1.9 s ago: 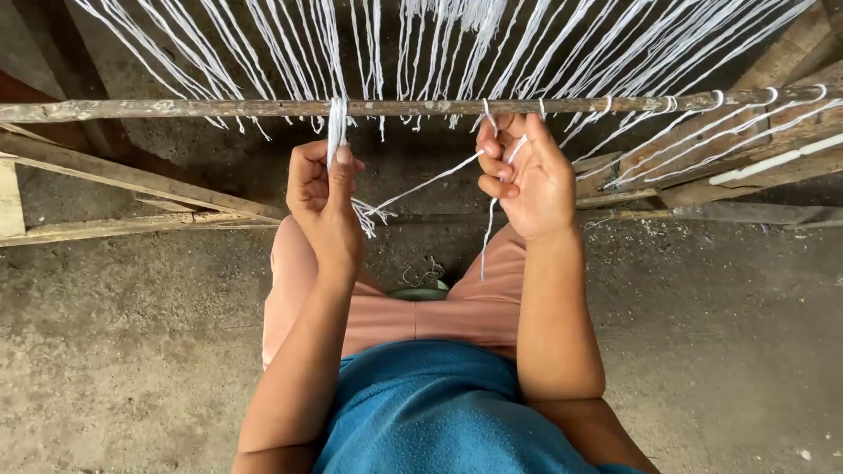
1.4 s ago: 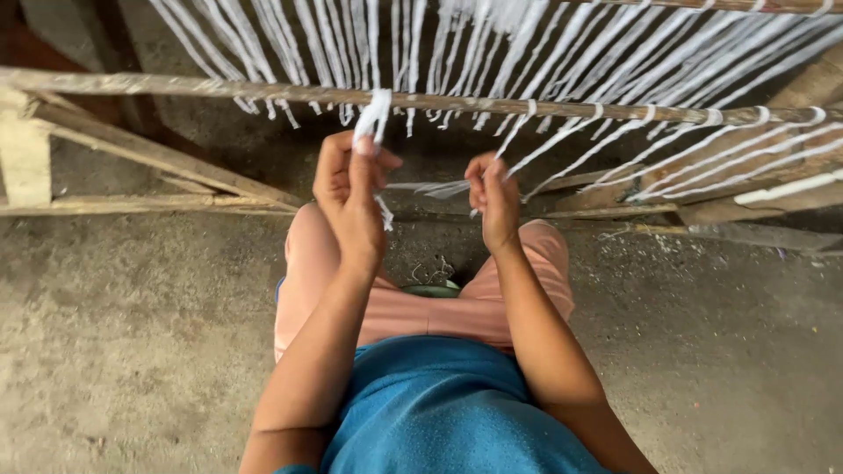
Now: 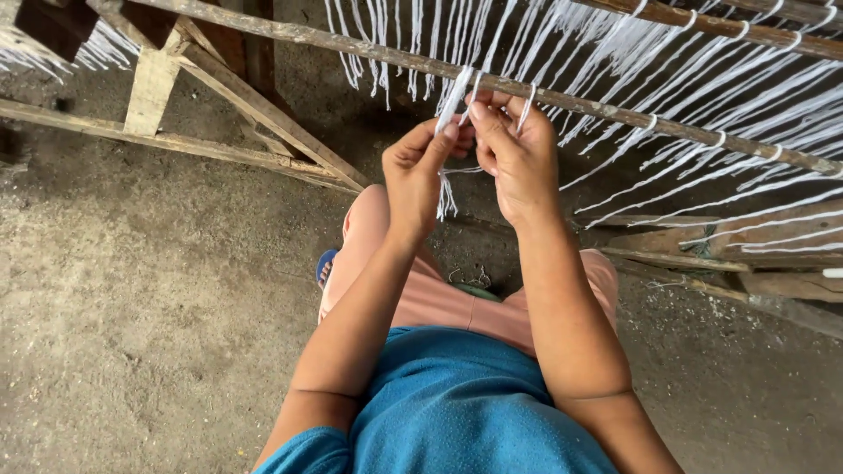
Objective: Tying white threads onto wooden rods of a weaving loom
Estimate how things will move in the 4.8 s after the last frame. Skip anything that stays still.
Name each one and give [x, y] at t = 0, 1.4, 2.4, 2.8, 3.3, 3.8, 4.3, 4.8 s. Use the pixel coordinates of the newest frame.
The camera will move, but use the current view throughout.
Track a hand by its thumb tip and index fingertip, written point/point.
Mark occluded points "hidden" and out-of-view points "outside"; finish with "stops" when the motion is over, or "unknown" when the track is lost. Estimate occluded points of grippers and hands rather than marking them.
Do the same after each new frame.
bundle of white threads: [453, 101] [452, 105] [402, 84] [406, 93] [349, 64] [358, 82] [349, 79] [299, 56]
left hand: [453, 124]/[463, 118] [433, 126]/[445, 120] [389, 103]/[403, 99] [397, 122]/[406, 116] [342, 80]/[354, 82] [357, 99]/[366, 107] [340, 106]/[354, 105] [288, 83]/[302, 88]
right hand: [478, 108]/[477, 99] [456, 163]/[449, 163] [482, 119]/[478, 110] [418, 114]/[425, 91] [440, 90]/[402, 110] [468, 94]/[413, 103] [412, 242]/[417, 243] [364, 103]/[355, 106]

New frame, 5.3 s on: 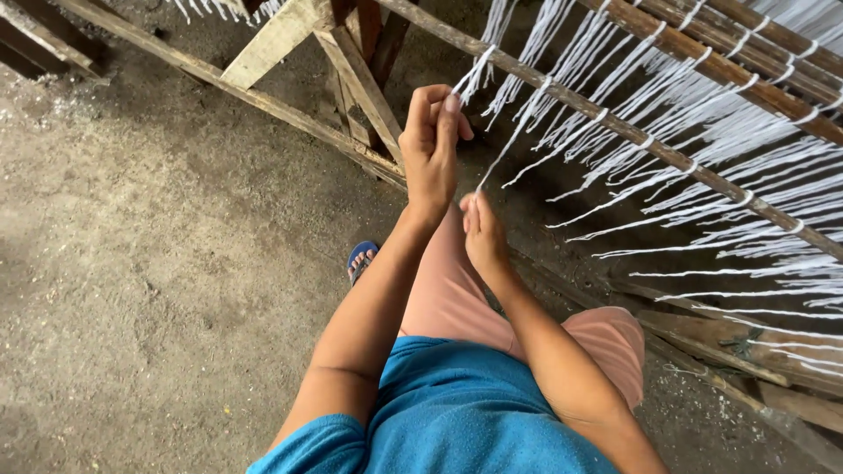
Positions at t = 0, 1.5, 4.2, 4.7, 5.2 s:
bundle of white threads: [472, 75] [443, 42] hidden hidden hidden
bundle of white threads: hidden hidden hidden [690, 280] [675, 176]
left hand: [452, 101]/[459, 104] [428, 54]/[431, 54] unknown
right hand: [475, 202]/[463, 211] [478, 106]/[460, 113] unknown

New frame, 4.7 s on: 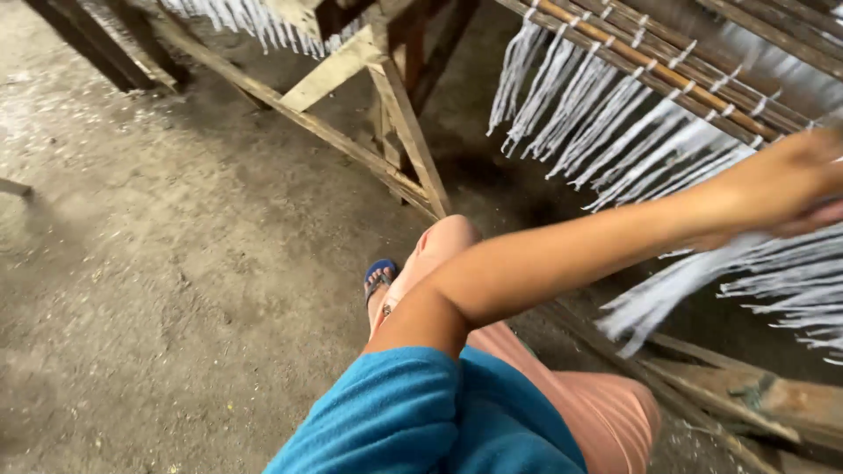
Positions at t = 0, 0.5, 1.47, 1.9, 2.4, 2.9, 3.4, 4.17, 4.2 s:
bundle of white threads: [678, 283] [667, 196] [639, 213] [642, 217] [634, 202] [601, 198] [587, 192] [574, 185] [575, 185]
single white thread: hidden hidden [725, 238] [754, 228] [767, 227] outside outside outside outside
left hand: outside/[839, 189] [670, 210]/[672, 207] [639, 218]/[644, 220] [654, 230]/[650, 229] [650, 220]/[641, 222] [625, 218]/[616, 225] [607, 213]/[597, 218] [603, 209]/[588, 213] [604, 209]/[588, 213]

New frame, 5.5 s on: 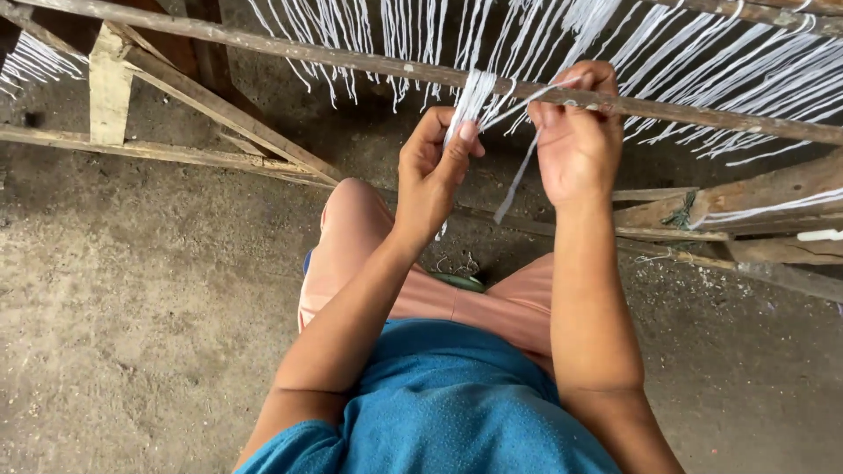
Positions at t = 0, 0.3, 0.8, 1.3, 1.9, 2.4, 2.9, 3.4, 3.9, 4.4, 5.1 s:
bundle of white threads: [470, 103] [479, 100] [470, 114] [469, 137] [469, 137] [469, 137] [469, 137] [469, 137] [487, 95] [487, 97] [493, 103]
single white thread: [540, 95] [540, 115] [527, 132] [497, 161] [502, 160] [497, 157] [506, 155] [513, 143] [531, 146] [607, 146] outside
left hand: [471, 127]/[477, 127] [485, 150]/[491, 124] [472, 179]/[470, 186] [477, 191]/[482, 187] [479, 197]/[473, 209] [479, 194]/[476, 197] [490, 200]/[489, 198] [494, 207]/[475, 200] [498, 113]/[493, 104] [471, 112]/[472, 113] [470, 122]/[472, 112]
right hand: [587, 75]/[573, 82] [564, 113]/[559, 123] [509, 178]/[507, 174] [483, 199]/[486, 204] [480, 211]/[487, 210] [490, 204]/[486, 201] [494, 200]/[491, 215] [502, 185]/[495, 164] [526, 104]/[508, 72] [597, 116]/[558, 133] outside/[818, 159]

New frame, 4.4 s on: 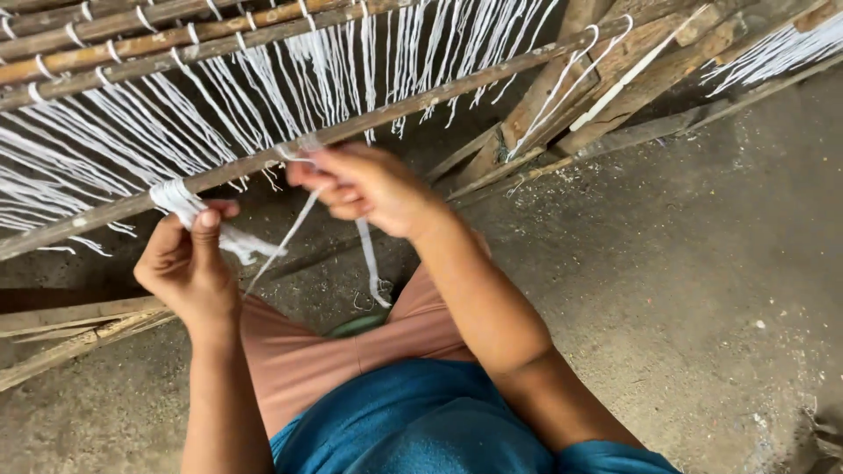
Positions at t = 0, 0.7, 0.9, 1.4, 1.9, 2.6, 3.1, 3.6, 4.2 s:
bundle of white threads: [184, 207] [192, 210] [196, 209] [172, 210] [162, 223] [176, 208] [176, 208] [166, 205] [156, 219]
single white thread: [323, 187] [528, 98] [520, 99] [507, 117] stops
single white thread: hidden hidden hidden hidden [146, 269] [336, 181] [416, 137] [415, 150] [415, 150]
left hand: [211, 208]/[217, 206] [216, 218]/[213, 207] [220, 218]/[223, 214] [220, 205]/[212, 201] [210, 215]/[219, 205] [210, 214]/[215, 206] [209, 218]/[210, 208] [192, 212]/[201, 206] [193, 219]/[209, 210]
right hand: [318, 154]/[300, 184] [539, 64]/[517, 85] [533, 69]/[505, 84] [357, 223]/[358, 225] [257, 171]/[255, 169] [382, 127]/[367, 143] [459, 90]/[447, 111] [369, 218]/[370, 226] [255, 168]/[258, 166]

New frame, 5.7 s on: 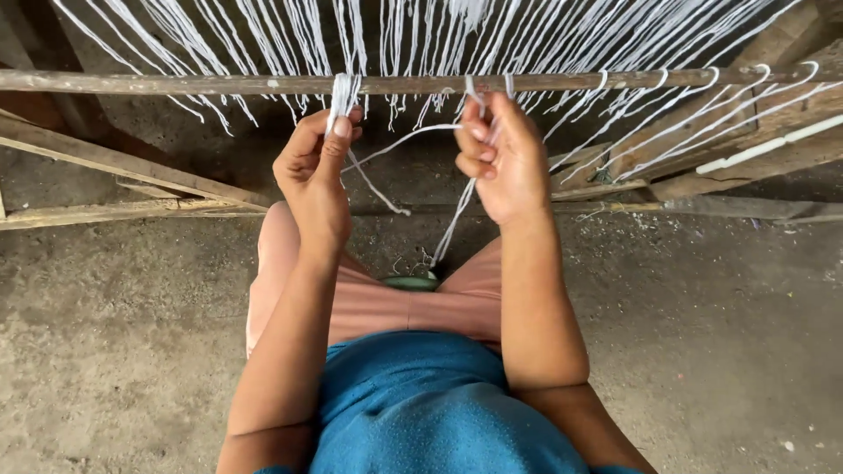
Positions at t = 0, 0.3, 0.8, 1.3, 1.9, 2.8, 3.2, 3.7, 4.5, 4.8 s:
bundle of white threads: [342, 103] [343, 102] [342, 102] [291, 99] [285, 104] [288, 106] [229, 100] [167, 94] [163, 126] [165, 113]
left hand: [345, 119]/[355, 114] [346, 119]/[358, 115] [333, 120]/[347, 124] [279, 107]/[293, 122] [283, 127]/[295, 129] [279, 133]/[291, 126] [208, 112]/[224, 123] [158, 117]/[173, 118] [178, 141]/[168, 130] [160, 148]/[179, 141]
right hand: [500, 92]/[470, 113] [536, 87]/[500, 114] [410, 218]/[415, 223] [386, 109]/[388, 110] [400, 104]/[381, 125] [369, 228]/[366, 242] [329, 109]/[326, 102] [291, 98]/[294, 90] [312, 182]/[316, 195] [321, 244]/[329, 254]

